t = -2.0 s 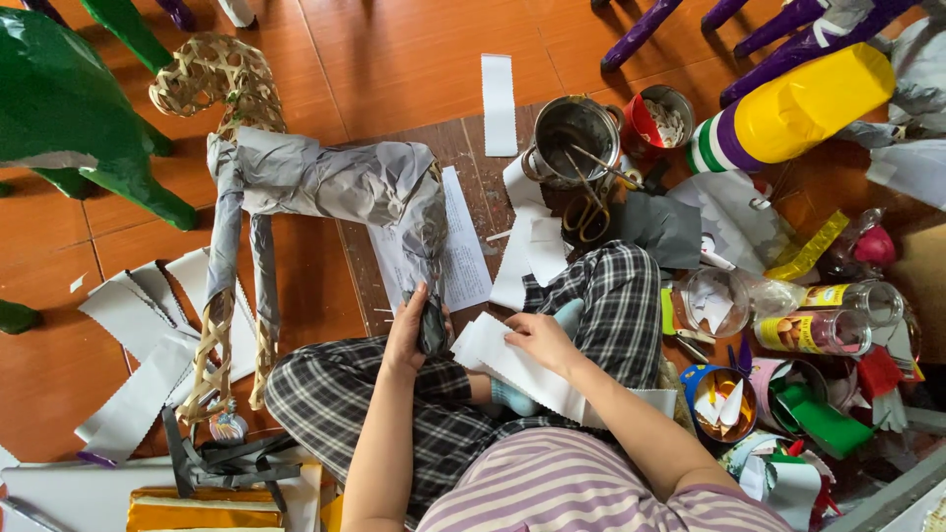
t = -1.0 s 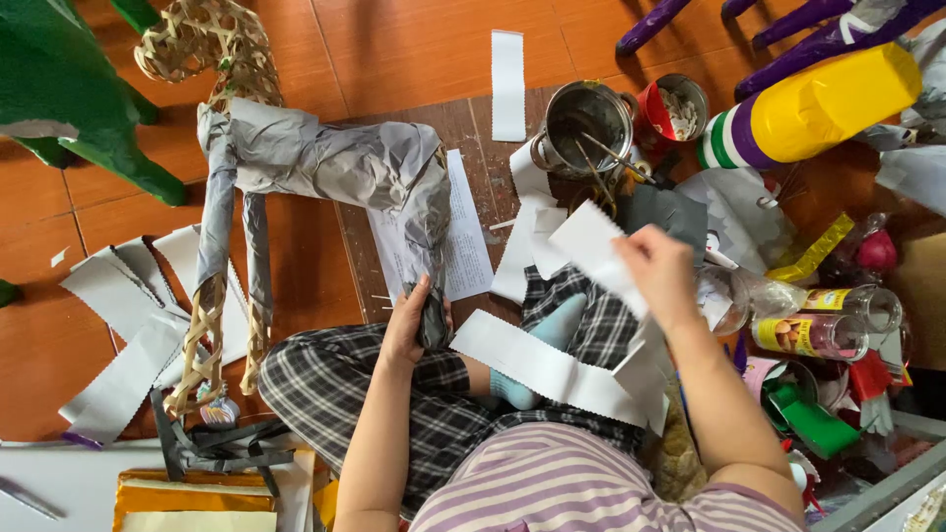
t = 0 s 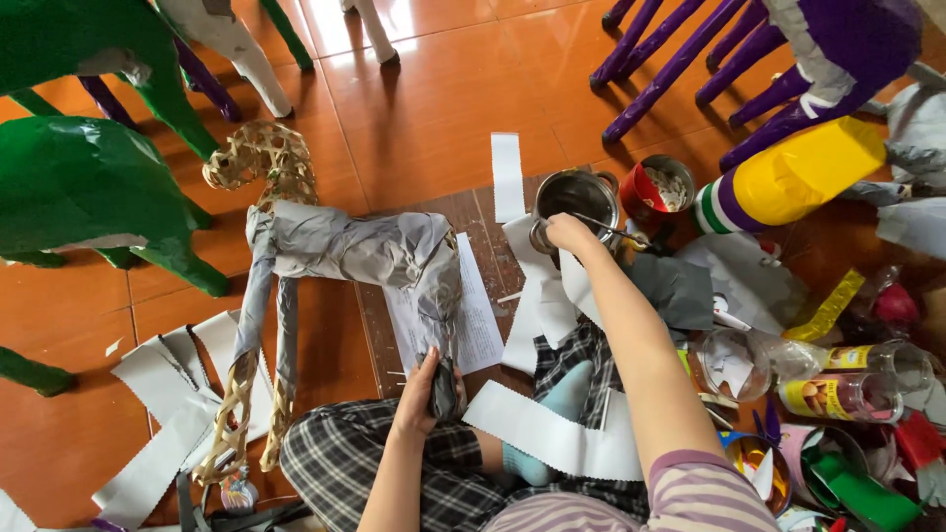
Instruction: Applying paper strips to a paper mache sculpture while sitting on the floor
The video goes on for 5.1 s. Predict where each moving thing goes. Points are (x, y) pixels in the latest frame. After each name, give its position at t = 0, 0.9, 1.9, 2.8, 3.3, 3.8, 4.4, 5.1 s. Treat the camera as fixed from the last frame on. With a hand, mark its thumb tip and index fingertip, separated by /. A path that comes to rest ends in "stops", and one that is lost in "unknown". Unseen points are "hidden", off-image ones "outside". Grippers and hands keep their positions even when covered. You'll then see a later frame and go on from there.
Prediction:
long white paper strip: (581, 288) (587, 391) (566, 369) (529, 339) (529, 338) (558, 334) (578, 323) (543, 319)
left hand: (436, 346)/(441, 364) (436, 341)/(470, 353) (441, 368)/(440, 363) (438, 369)/(437, 371) (470, 363)/(441, 358) (486, 363)/(446, 350) (481, 362)/(452, 347) (476, 363)/(453, 353)
right hand: (553, 232)/(546, 226) (439, 396)/(420, 389) (473, 424)/(480, 443) (478, 360)/(499, 376) (464, 356)/(491, 372) (480, 392)/(477, 396) (571, 314)/(577, 270) (511, 409)/(494, 404)

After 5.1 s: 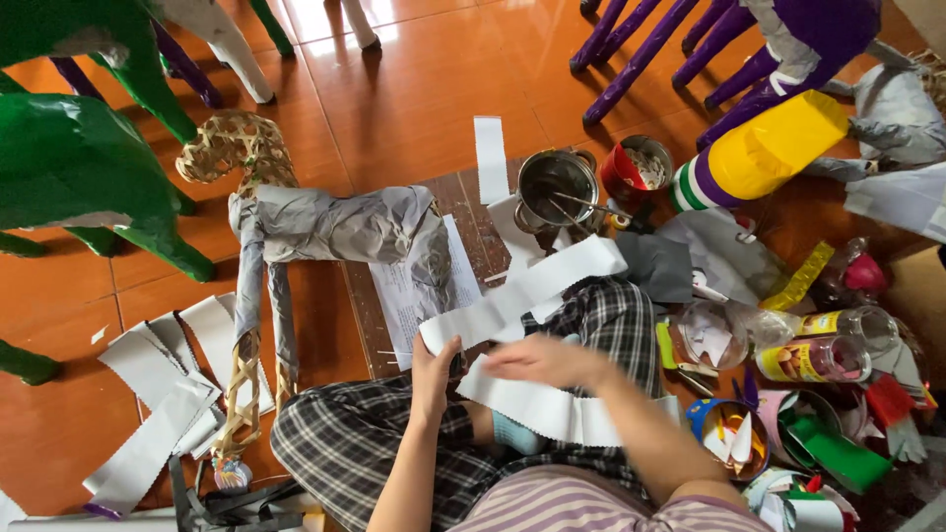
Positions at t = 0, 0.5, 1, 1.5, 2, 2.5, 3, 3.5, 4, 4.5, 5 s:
long white paper strip: (525, 291) (522, 292) (518, 282) (510, 278) (502, 289) (498, 284) (478, 297) (408, 342) (444, 295) (444, 279) (535, 289)
left hand: (460, 336)/(438, 329) (443, 329)/(447, 322) (406, 318)/(447, 323) (433, 335)/(412, 322) (405, 370)/(422, 378) (429, 365)/(432, 360) (424, 360)/(404, 346) (374, 344)/(374, 350) (490, 338)/(492, 343) (454, 322)/(437, 310) (455, 328)/(434, 322)
right hand: (495, 374)/(478, 371) (432, 345)/(447, 304) (410, 336)/(446, 292) (420, 343)/(429, 332) (433, 322)/(436, 326) (428, 311)/(428, 319) (428, 312)/(426, 321) (440, 318)/(442, 322) (424, 324)/(448, 285) (470, 301)/(479, 301) (653, 260)/(683, 248)

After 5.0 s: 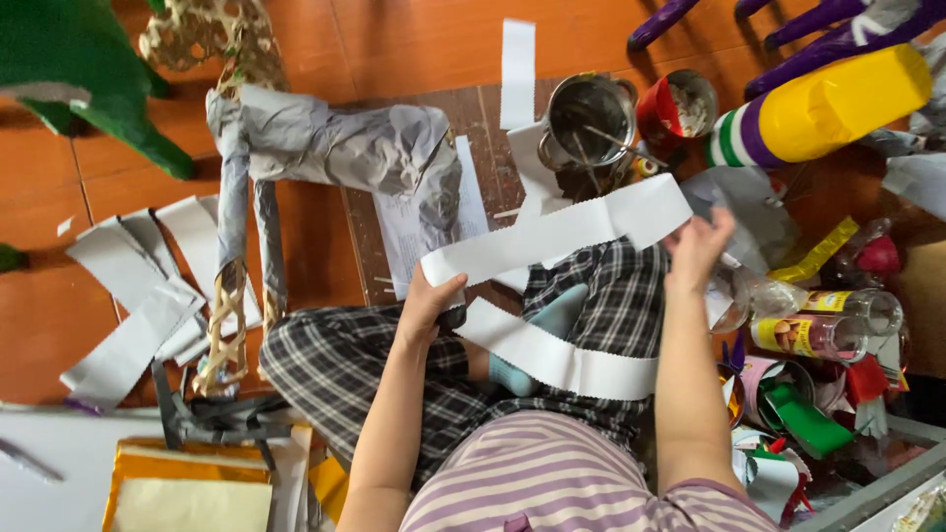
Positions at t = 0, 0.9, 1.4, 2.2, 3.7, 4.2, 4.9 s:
long white paper strip: (554, 233) (444, 270) (356, 206) (506, 205) (382, 248) (450, 239) (480, 232)
left hand: (467, 268)/(443, 256) (464, 267)/(412, 240) (383, 222)/(371, 198) (500, 222)/(478, 177) (394, 252)/(320, 229) (499, 227)/(530, 189) (445, 241)/(438, 240)
right hand: (684, 217)/(719, 207) (423, 225)/(414, 245) (414, 259)/(431, 224) (439, 245)/(451, 244) (421, 218)/(405, 242) (445, 247)/(467, 232) (542, 214)/(545, 217)

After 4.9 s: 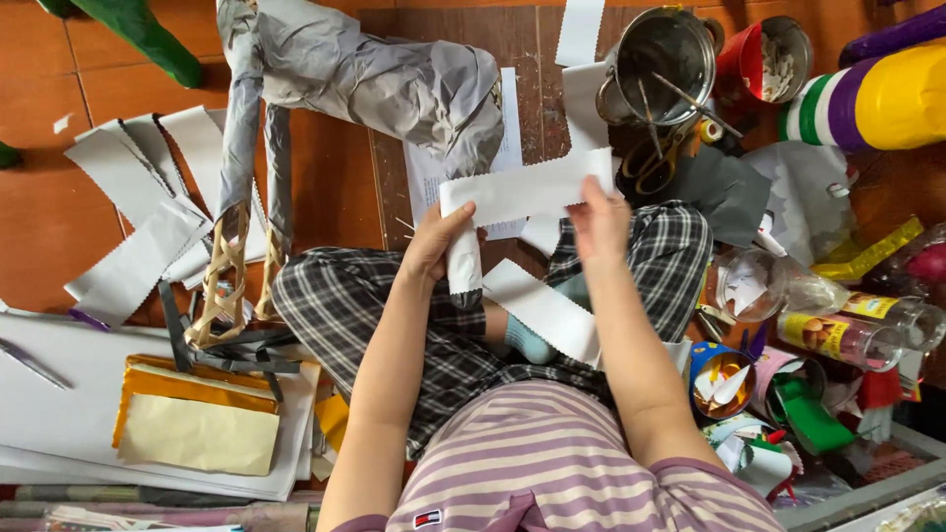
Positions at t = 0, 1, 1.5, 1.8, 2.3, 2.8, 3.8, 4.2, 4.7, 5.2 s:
paper mache horse sculpture: (367, 84) (364, 82) (374, 81) (372, 85) (369, 86) (371, 74) (366, 76) (363, 78) (348, 80) (358, 77)
long white paper strip: (517, 192) (475, 203) (467, 207) (473, 208) (468, 213) (462, 200) (468, 241) (465, 237) (461, 217) (457, 212)
thin glue stick: (650, 121) (650, 121) (650, 121) (650, 121) (650, 121) (660, 111) (679, 90) (622, 119) (501, 137) (487, 190)
left hand: (480, 201)/(469, 195) (488, 212)/(471, 202) (491, 220)/(439, 182) (491, 222)/(437, 178) (500, 231)/(445, 180) (491, 205)/(421, 158) (462, 153)/(453, 124) (456, 146)/(456, 118) (416, 148)/(416, 117) (436, 179)/(418, 122)
right hand: (588, 180)/(590, 183) (459, 125)/(491, 133) (464, 177)/(488, 181) (493, 182)/(508, 195) (461, 165)/(464, 196) (464, 141)/(443, 169) (675, 122)/(666, 124) (617, 153)/(610, 142) (538, 189)/(530, 171) (519, 212)/(505, 199)

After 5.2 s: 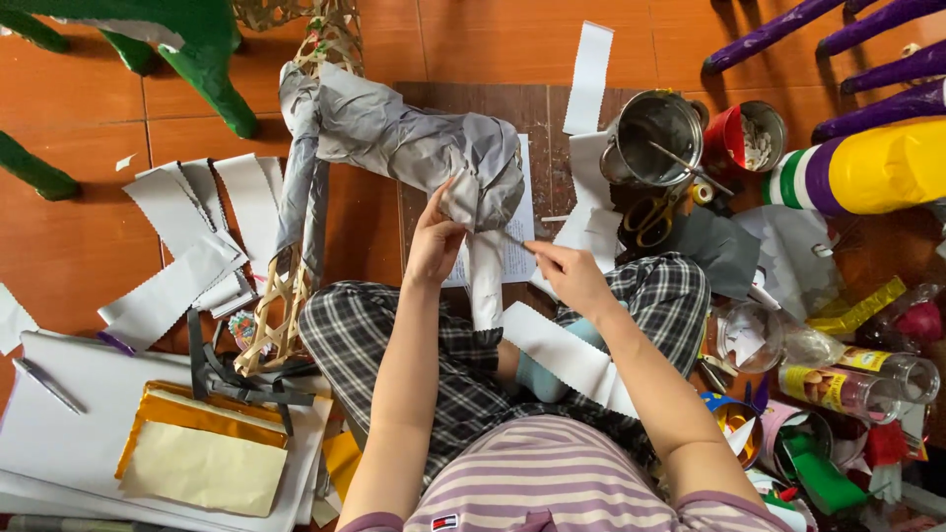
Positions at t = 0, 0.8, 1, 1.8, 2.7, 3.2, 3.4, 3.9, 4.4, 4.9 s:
long white paper strip: (482, 259) (483, 257) (485, 256) (490, 265) (486, 240) (488, 232) (487, 230) (485, 235) (481, 235) (478, 248)
thin glue stick: (513, 239) (529, 255) (643, 191) (675, 181) stops
left hand: (464, 229)/(451, 180) (461, 229)/(457, 179) (458, 210)/(459, 175) (417, 200)/(478, 178) (505, 244)/(459, 216) (504, 251)/(464, 223) (505, 252)/(466, 223) (504, 243)/(466, 221) (499, 247)/(471, 232) (337, 303)/(308, 292)
right hand: (539, 260)/(527, 248) (566, 287)/(550, 272) (655, 227)/(646, 215) (484, 223)/(500, 202) (507, 187)/(518, 200) (501, 180)/(517, 190) (499, 181)/(514, 190) (527, 164)/(538, 156) (473, 173)/(518, 128) (536, 196)/(544, 187)

